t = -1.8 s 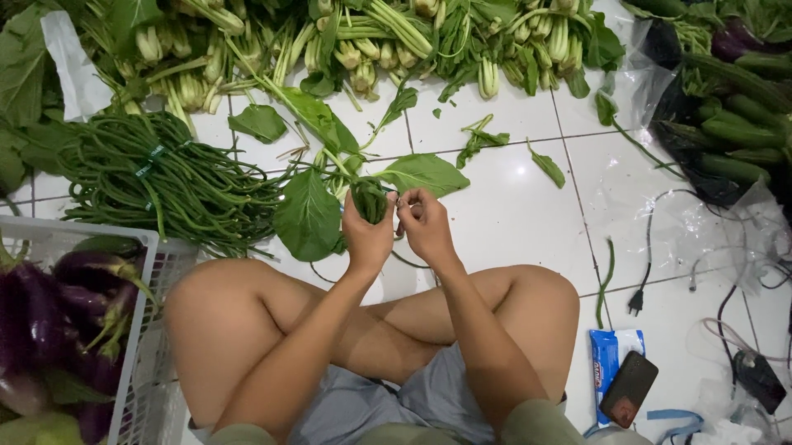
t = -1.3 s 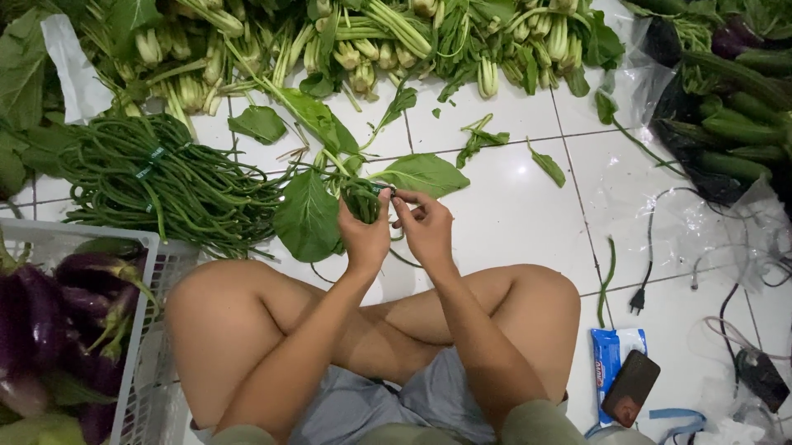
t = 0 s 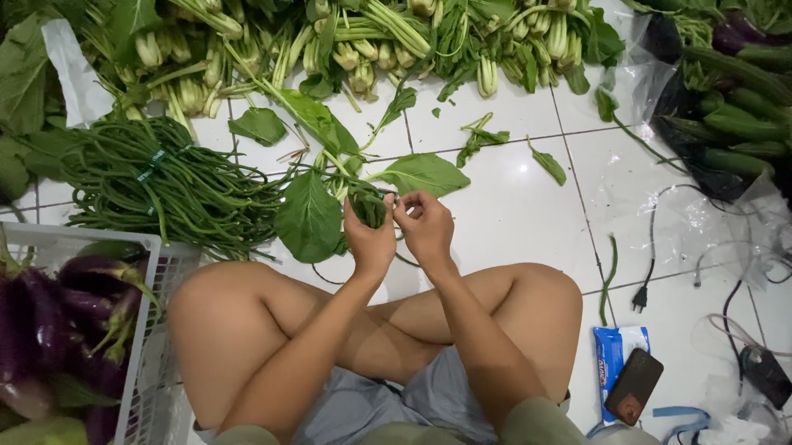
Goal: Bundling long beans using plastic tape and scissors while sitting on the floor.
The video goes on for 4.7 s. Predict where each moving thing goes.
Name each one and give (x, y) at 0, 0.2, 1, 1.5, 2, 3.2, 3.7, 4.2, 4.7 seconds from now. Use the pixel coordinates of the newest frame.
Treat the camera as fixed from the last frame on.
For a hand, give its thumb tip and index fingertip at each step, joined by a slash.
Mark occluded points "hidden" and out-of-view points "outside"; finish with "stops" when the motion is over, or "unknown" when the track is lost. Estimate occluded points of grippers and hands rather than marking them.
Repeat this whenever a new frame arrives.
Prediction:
small bunch of long beans: (366, 205) (367, 206) (361, 204) (331, 205) (346, 197) (373, 207) (374, 197) (401, 231) (391, 229)
roll of green plastic tape: (384, 197) (384, 197) (384, 195) (352, 171) hidden hidden (384, 219) (400, 236) (401, 235)
left hand: (391, 198)/(377, 192) (392, 198)/(377, 194) (390, 198)/(373, 193) (338, 167)/(327, 186) (371, 198)/(349, 216) (376, 227)/(366, 188) (360, 189)/(362, 202) (402, 223)/(397, 237) (391, 220)/(398, 220)
right hand: (399, 209)/(401, 208) (401, 208)/(402, 208) (400, 207)/(399, 208) (440, 184)/(437, 190) (412, 211)/(413, 212) (379, 208)/(365, 200) (406, 199)/(404, 199) (402, 211)/(389, 223) (396, 230)/(395, 235)

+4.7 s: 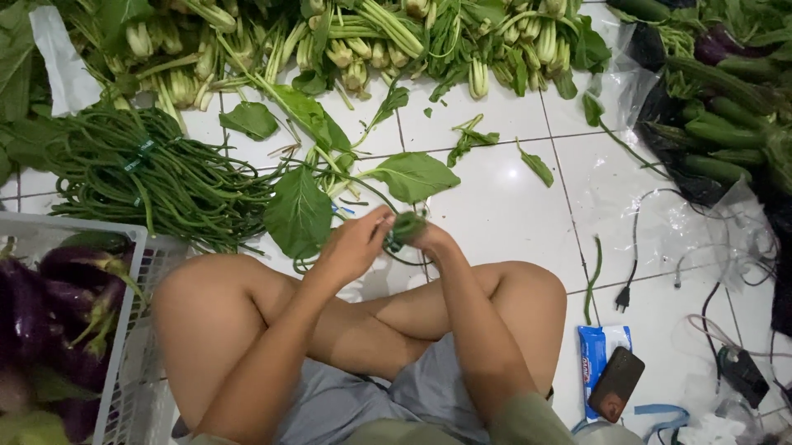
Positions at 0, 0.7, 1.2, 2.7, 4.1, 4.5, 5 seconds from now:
small bunch of long beans: (390, 231) (367, 202) (348, 194) (347, 271) (339, 185) stops
roll of green plastic tape: (396, 237) (392, 243) (398, 196) (392, 204) (393, 214) (361, 205) (356, 203)
black-handled scissors: (420, 236) (420, 236) (420, 236) (420, 236) (420, 236) (420, 236) (435, 242)
left hand: (390, 222)/(396, 222) (363, 189)/(369, 195) (341, 177)/(352, 185) (403, 259)/(394, 254) (351, 177)/(338, 183) (347, 177)/(339, 186) (354, 180)/(330, 175)
right hand: (391, 232)/(390, 237) (374, 249)/(385, 264) (405, 200)/(404, 195) (393, 191)/(376, 188) (425, 199)/(416, 207) (419, 235)/(432, 237) (436, 236)/(443, 245)

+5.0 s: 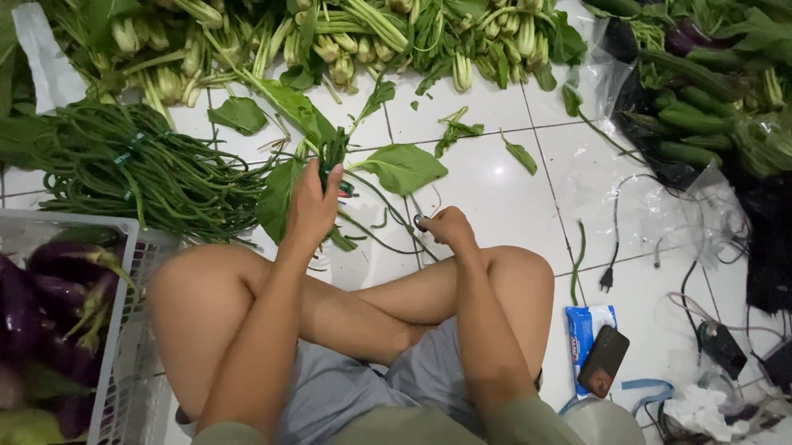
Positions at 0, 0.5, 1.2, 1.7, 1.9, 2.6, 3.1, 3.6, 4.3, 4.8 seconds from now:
small bunch of long beans: (327, 173) (318, 171) (313, 168) (324, 170) (324, 170) (329, 172) (330, 171) (311, 172) (308, 184) (306, 186)
roll of green plastic tape: (344, 189) (350, 198) (337, 190) (356, 183) (345, 180) (353, 181) (354, 182) (354, 225) stops
black-handled scissors: (421, 219) (400, 217) (360, 226) (361, 217) (361, 216) (358, 218) (359, 218) (392, 222) (405, 228) (406, 226)
left hand: (340, 163)/(317, 161) (327, 158)/(306, 160) (321, 153)/(307, 157) (334, 159)/(312, 161) (335, 160)/(314, 162) (338, 162)/(322, 163) (336, 163)/(331, 169) (332, 162)/(317, 160) (319, 165)/(307, 164) (321, 164)/(295, 161)
right hand: (425, 224)/(431, 233) (393, 214)/(397, 232) (371, 216)/(358, 254) (380, 209)/(355, 242) (379, 208)/(354, 239) (378, 209)/(353, 239) (376, 209)/(354, 238) (391, 218)/(391, 229) (411, 237)/(418, 238) (432, 235)/(430, 232)

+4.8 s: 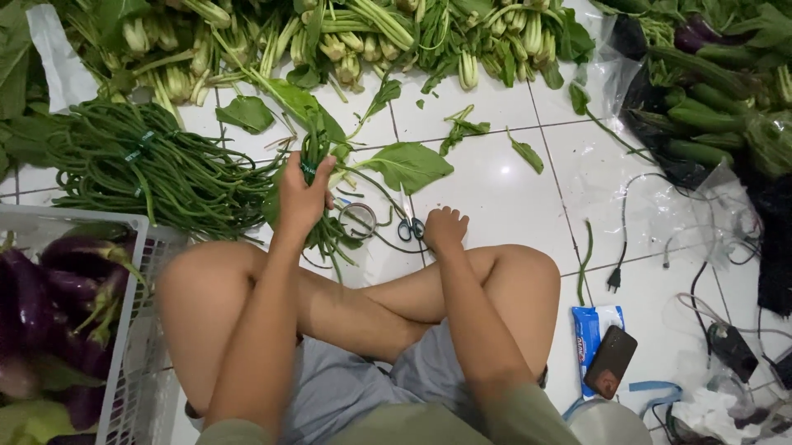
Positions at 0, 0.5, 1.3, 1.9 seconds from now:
small bunch of long beans: (312, 179) (310, 176) (337, 184) (340, 183)
black-handled scissors: (410, 221) (410, 221) (521, 199) (464, 212)
left hand: (327, 157)/(301, 154) (323, 158)/(287, 152) (349, 163)/(323, 158) (339, 161)/(338, 154)
right hand: (437, 230)/(435, 227) (432, 237)/(435, 235) (523, 194)/(519, 199) (453, 174)/(477, 162)

